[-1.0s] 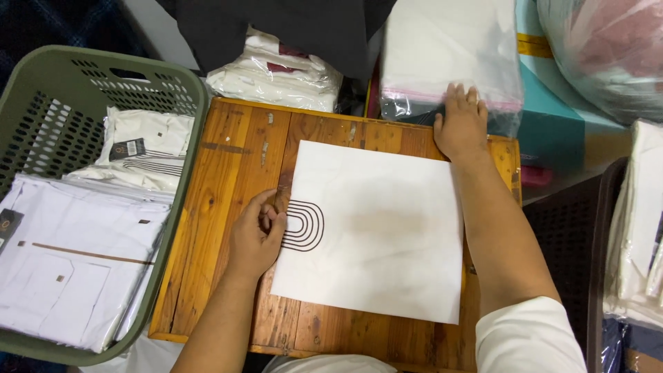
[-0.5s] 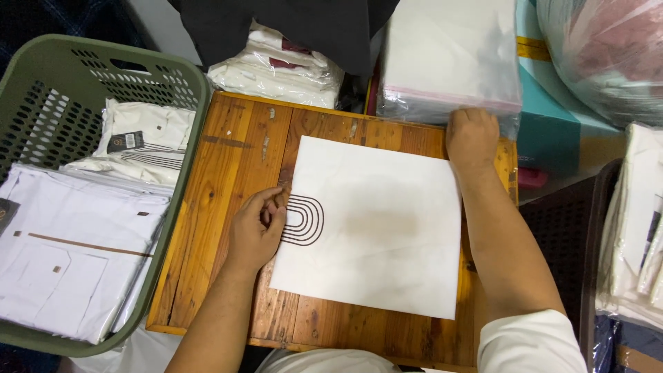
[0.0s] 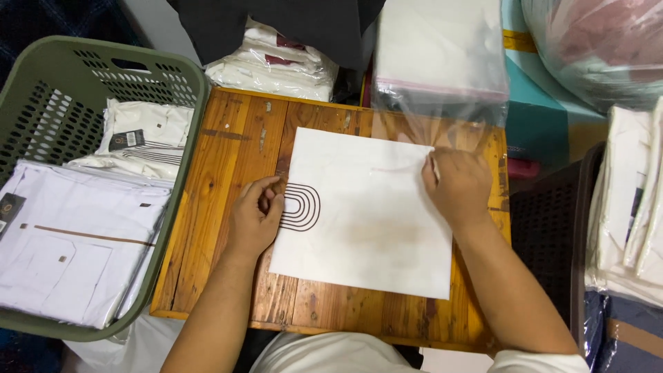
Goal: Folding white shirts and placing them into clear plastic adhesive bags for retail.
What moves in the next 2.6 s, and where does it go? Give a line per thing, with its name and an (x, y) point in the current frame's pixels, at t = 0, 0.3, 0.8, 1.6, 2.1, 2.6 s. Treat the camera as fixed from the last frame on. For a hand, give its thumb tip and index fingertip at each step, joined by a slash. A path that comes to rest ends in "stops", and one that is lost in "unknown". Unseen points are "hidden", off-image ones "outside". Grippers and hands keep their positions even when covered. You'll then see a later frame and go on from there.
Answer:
folded white shirt with dark curved stripes: (365, 211) (365, 211) (365, 211) (374, 207) (361, 206) (296, 157)
clear plastic adhesive bag: (439, 107) (444, 176) (418, 201) (414, 218) (440, 213) (436, 199)
left hand: (278, 197)/(278, 179) (307, 213)/(300, 191) (347, 263)/(332, 229) (303, 203)/(278, 175) (309, 210)/(301, 177) (309, 254)/(321, 213)
right hand: (430, 158)/(434, 154) (409, 227)/(412, 224) (349, 257)/(350, 244) (373, 278)/(382, 255) (366, 263)/(387, 227) (370, 246)/(378, 211)

